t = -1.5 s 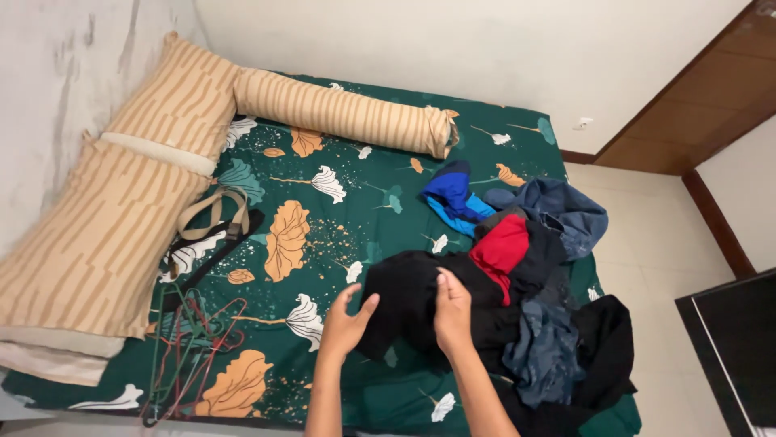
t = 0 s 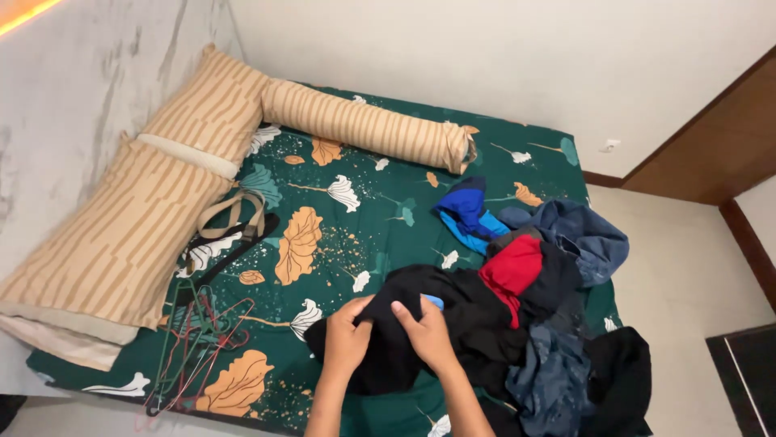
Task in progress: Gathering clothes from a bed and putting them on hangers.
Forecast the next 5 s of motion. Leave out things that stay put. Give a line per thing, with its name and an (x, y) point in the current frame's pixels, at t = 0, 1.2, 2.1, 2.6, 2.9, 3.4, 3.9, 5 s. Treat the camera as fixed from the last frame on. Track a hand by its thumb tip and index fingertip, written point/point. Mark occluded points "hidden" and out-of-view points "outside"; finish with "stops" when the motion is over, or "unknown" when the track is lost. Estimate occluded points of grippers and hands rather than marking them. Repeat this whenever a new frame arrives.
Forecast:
black garment with white label: (386, 337) (338, 329) (336, 345) (334, 345) (339, 337) (336, 338) (348, 338) (381, 332)
left hand: (367, 317)/(376, 293) (327, 296)/(324, 288) (325, 302)/(325, 294) (315, 287)/(315, 284) (331, 283)/(331, 279) (345, 302)/(345, 295) (359, 315)/(355, 273) (337, 304)/(346, 293)
right hand: (394, 304)/(390, 298) (378, 293)/(382, 282) (387, 308)/(385, 292) (395, 300)/(399, 295) (385, 296)/(392, 286) (373, 300)/(372, 291) (352, 321)/(361, 298) (441, 297)/(446, 299)

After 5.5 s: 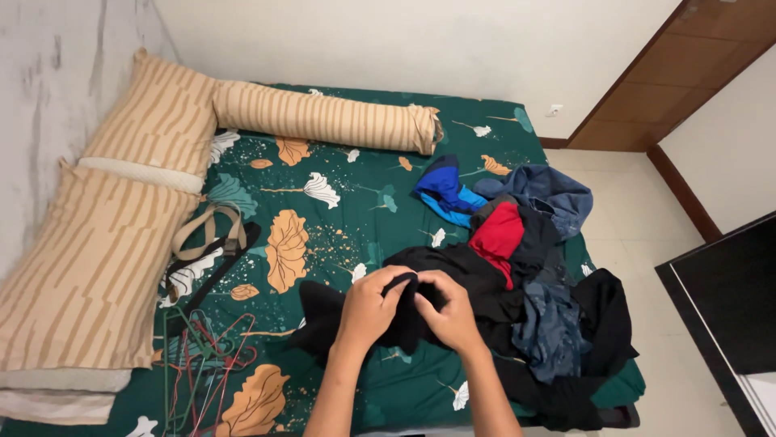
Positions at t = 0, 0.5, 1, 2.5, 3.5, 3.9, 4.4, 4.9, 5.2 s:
black garment with white label: (394, 318) (391, 330) (408, 321) (395, 339) (416, 331) (397, 347) (405, 346) (418, 327) (413, 327)
left hand: (405, 280)/(408, 271) (395, 279)/(393, 271) (366, 304)/(372, 290) (401, 297)/(400, 284) (390, 301)/(387, 292) (409, 300)/(401, 295) (405, 315)/(396, 305) (403, 298)/(400, 290) (401, 289)/(392, 277)
right hand: (420, 302)/(418, 279) (405, 286)/(404, 286) (460, 271)/(460, 272) (412, 300)/(407, 300) (467, 282)/(462, 284) (421, 300)/(417, 285) (429, 292)/(429, 292) (470, 277)/(463, 281) (449, 283)/(452, 275)

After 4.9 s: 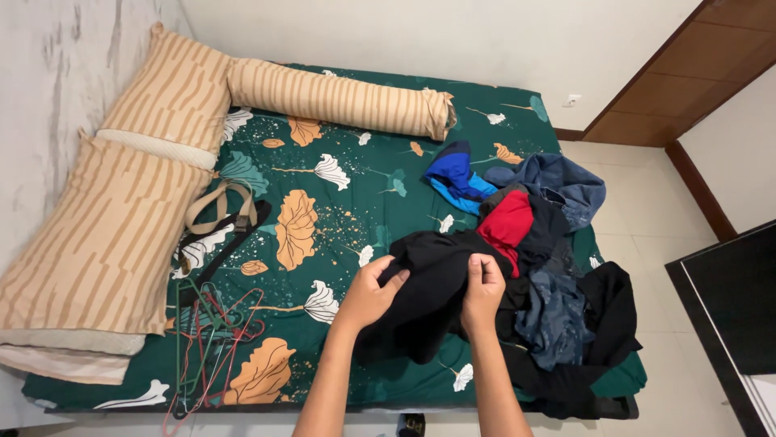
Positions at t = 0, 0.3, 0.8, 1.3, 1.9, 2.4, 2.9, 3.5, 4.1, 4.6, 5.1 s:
black garment with white label: (422, 303) (417, 303) (399, 305) (408, 305) (415, 292) (416, 291) (417, 284) (421, 280) (398, 312) (404, 325) (405, 320)
left hand: (409, 274)/(406, 266) (407, 265)/(399, 254) (401, 254)/(398, 258) (411, 263)/(410, 257) (393, 258)/(394, 262) (381, 256)/(387, 253) (408, 262)/(404, 255) (398, 259)/(395, 256) (402, 268)/(398, 259) (422, 285)/(419, 279) (387, 300)/(388, 293)
right hand: (476, 257)/(469, 262) (455, 263)/(458, 255) (399, 295)/(416, 264) (428, 266)/(420, 257) (454, 258)/(445, 250) (466, 257)/(468, 251) (430, 271)/(465, 253) (464, 261)/(470, 257) (465, 271)/(466, 259) (438, 285)/(428, 286) (434, 279)/(436, 289)

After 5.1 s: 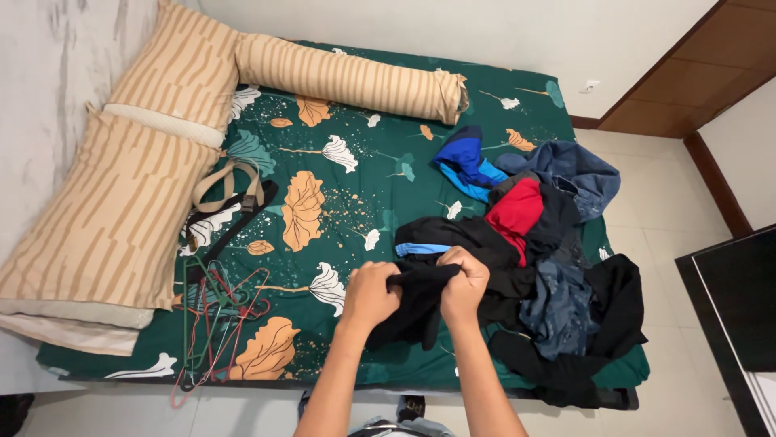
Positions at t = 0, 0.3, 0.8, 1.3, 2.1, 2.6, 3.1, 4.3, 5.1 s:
black garment with white label: (415, 306) (418, 296) (431, 298) (414, 318) (413, 321) (424, 314) (434, 296) (415, 256) (428, 260)
left hand: (397, 285)/(398, 278) (376, 270)/(377, 265) (409, 255)/(406, 249) (426, 271)/(421, 264) (427, 282)/(419, 270) (447, 284)/(440, 267) (463, 260)/(443, 257) (405, 227)/(404, 227) (427, 215)/(418, 210)
right hand: (446, 266)/(447, 276) (465, 264)/(468, 274) (489, 264)/(490, 260) (433, 279)/(428, 260) (429, 284)/(417, 280) (457, 275)/(449, 282) (471, 260)/(461, 255) (438, 203)/(444, 207) (493, 215)/(494, 222)

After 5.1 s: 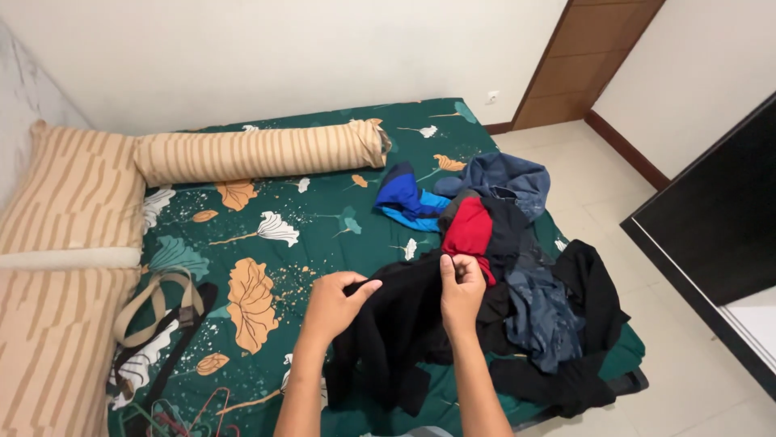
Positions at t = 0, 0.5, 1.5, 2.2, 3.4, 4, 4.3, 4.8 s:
black garment with white label: (394, 330) (387, 319) (351, 300) (367, 322) (373, 339) (371, 363) (370, 363) (378, 374)
left hand: (377, 284)/(366, 280) (372, 292)/(361, 287) (345, 261)/(331, 251) (361, 280)/(355, 281) (337, 342)/(342, 323) (357, 331)/(340, 325) (371, 351)/(339, 331) (346, 335)/(356, 323)
right hand: (445, 257)/(449, 264) (429, 234)/(436, 237) (365, 252)/(365, 257) (371, 283)/(369, 278) (392, 284)/(393, 286) (365, 303)/(367, 299) (368, 304)/(359, 285) (389, 321)/(375, 310)

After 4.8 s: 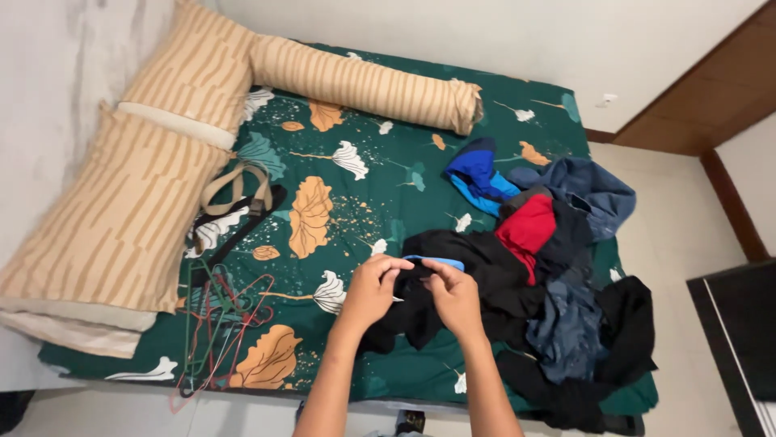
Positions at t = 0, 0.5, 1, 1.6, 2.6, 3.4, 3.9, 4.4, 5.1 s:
black garment with white label: (410, 313) (414, 317) (424, 317) (427, 310) (398, 304) (384, 303) (367, 302) (350, 317) (386, 317)
left hand: (396, 271)/(407, 264) (416, 285)/(429, 275) (436, 316)/(422, 310) (402, 287)/(396, 301) (344, 252)/(337, 259) (350, 279)/(343, 263) (348, 264)/(343, 265) (342, 272)/(335, 282) (379, 285)/(375, 288)
right hand: (434, 274)/(424, 261) (422, 299)/(427, 300) (463, 264)/(452, 276) (494, 247)/(476, 253) (454, 247)/(458, 273) (416, 252)/(423, 260) (404, 252)/(409, 258) (384, 275)/(386, 283) (409, 280)/(409, 292)

